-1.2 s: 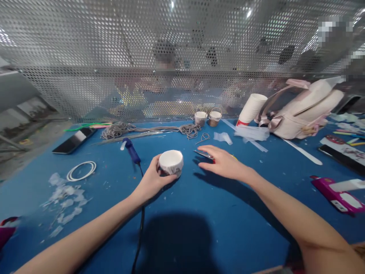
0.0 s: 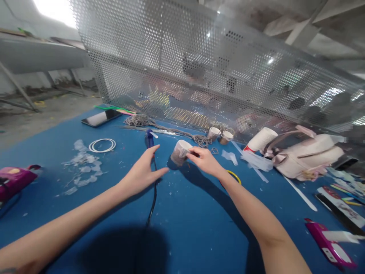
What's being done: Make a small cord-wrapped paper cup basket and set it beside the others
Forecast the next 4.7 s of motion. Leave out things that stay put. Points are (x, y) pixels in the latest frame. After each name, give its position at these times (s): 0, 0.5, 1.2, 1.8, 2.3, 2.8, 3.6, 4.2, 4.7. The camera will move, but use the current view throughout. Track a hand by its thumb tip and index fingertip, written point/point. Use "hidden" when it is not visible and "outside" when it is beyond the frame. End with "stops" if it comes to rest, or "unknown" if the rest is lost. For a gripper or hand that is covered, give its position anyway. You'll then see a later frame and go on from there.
cord-wrapped paper cup without handle: (181, 152) (185, 150) (188, 154) (182, 153) (185, 144) (168, 153) (188, 146) (188, 145) (188, 131)
left hand: (167, 170)/(162, 148) (188, 170)/(190, 158) (188, 167)/(185, 173) (177, 150)/(170, 160) (172, 164)/(168, 153) (176, 169)/(173, 159) (144, 165)/(138, 175) (139, 158)/(134, 163) (146, 164)/(142, 167)
right hand: (186, 155)/(185, 158) (190, 159)/(188, 162) (196, 155)/(195, 158) (190, 156)/(190, 161) (189, 147)/(188, 149) (176, 156)/(174, 155) (192, 147)/(190, 139) (197, 158)/(196, 154) (185, 136)/(192, 123)

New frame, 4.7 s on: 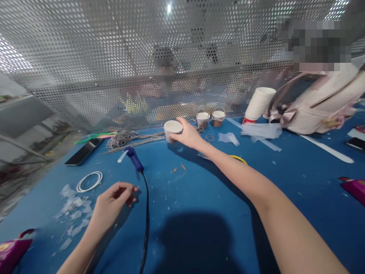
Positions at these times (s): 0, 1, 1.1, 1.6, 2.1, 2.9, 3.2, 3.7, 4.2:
cord-wrapped paper cup without handle: (173, 131) (173, 140) stops
bundle of gray cord: (148, 137) (148, 137) (148, 137) (148, 137) (148, 137) (148, 137) (148, 137) (153, 136) (156, 133)
left hand: (135, 187)/(134, 191) (175, 208)/(167, 210) (181, 210)/(174, 214) (182, 213)/(176, 221) (183, 224)/(185, 239) (170, 235)/(169, 249) (163, 215)/(162, 220) (107, 148)/(111, 151) (143, 141)/(143, 136)
right hand: (171, 137)/(174, 120) (182, 214)/(179, 213) (181, 217)/(179, 212) (183, 216)/(178, 220) (184, 229)/(189, 233) (185, 236)/(170, 222) (194, 162)/(190, 158) (181, 136)/(180, 132) (177, 114)/(177, 109)

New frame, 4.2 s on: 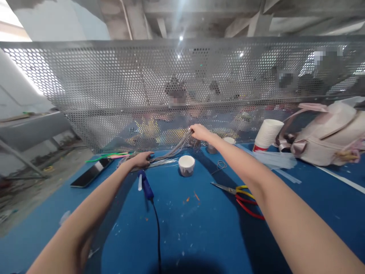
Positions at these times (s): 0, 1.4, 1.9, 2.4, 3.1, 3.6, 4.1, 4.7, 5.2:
gray cup basket with handle: (212, 148) (212, 148) (212, 148) (212, 148) (213, 143) (202, 157) (203, 157) (205, 159) (205, 162)
brown and gray cup basket with handle: (229, 142) (229, 142) (229, 142) (229, 142) (229, 142) (229, 142) (220, 147) (217, 151) (217, 151)
translucent plastic scraps: (245, 165) (245, 165) (240, 161) (263, 168) stops
right hand: (189, 137)/(189, 133) (234, 149)/(233, 145) (239, 165)/(238, 160) (239, 150)/(237, 146) (212, 148)/(212, 143) (209, 158)/(205, 155) (220, 151)/(219, 149) (207, 162)/(204, 164) (227, 146)/(221, 142)

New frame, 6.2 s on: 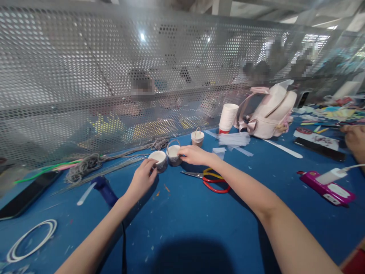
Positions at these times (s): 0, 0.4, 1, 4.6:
cord-wrapped paper cup without handle: (159, 161) (162, 157) (169, 148) (169, 150)
gray cup basket with handle: (174, 155) (183, 141) stops
left hand: (155, 168)/(159, 165) (158, 162)/(162, 162) (166, 152)/(171, 151) (79, 256)/(85, 259)
right hand: (182, 156)/(178, 155) (187, 142)/(183, 138) (195, 141)/(195, 137) (201, 160)/(198, 162)

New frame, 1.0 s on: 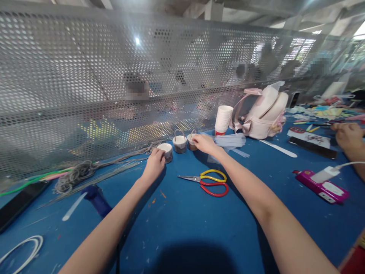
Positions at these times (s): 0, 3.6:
left hand: (162, 157)/(167, 155) outside
right hand: (191, 144)/(192, 140) (198, 164)/(195, 165)

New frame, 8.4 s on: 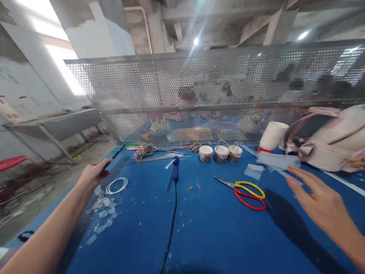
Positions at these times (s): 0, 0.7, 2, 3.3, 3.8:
black smartphone: (110, 158) (137, 207) (151, 202) (152, 199) (147, 195)
left hand: (114, 159)/(106, 162) (133, 220)/(131, 209) (144, 211)/(130, 200) (142, 195)/(148, 192) (135, 195)/(144, 187)
right hand: (288, 181)/(283, 172) (124, 210)/(132, 196) (161, 182)/(146, 188) (160, 179)/(152, 189) (156, 193)/(153, 194)

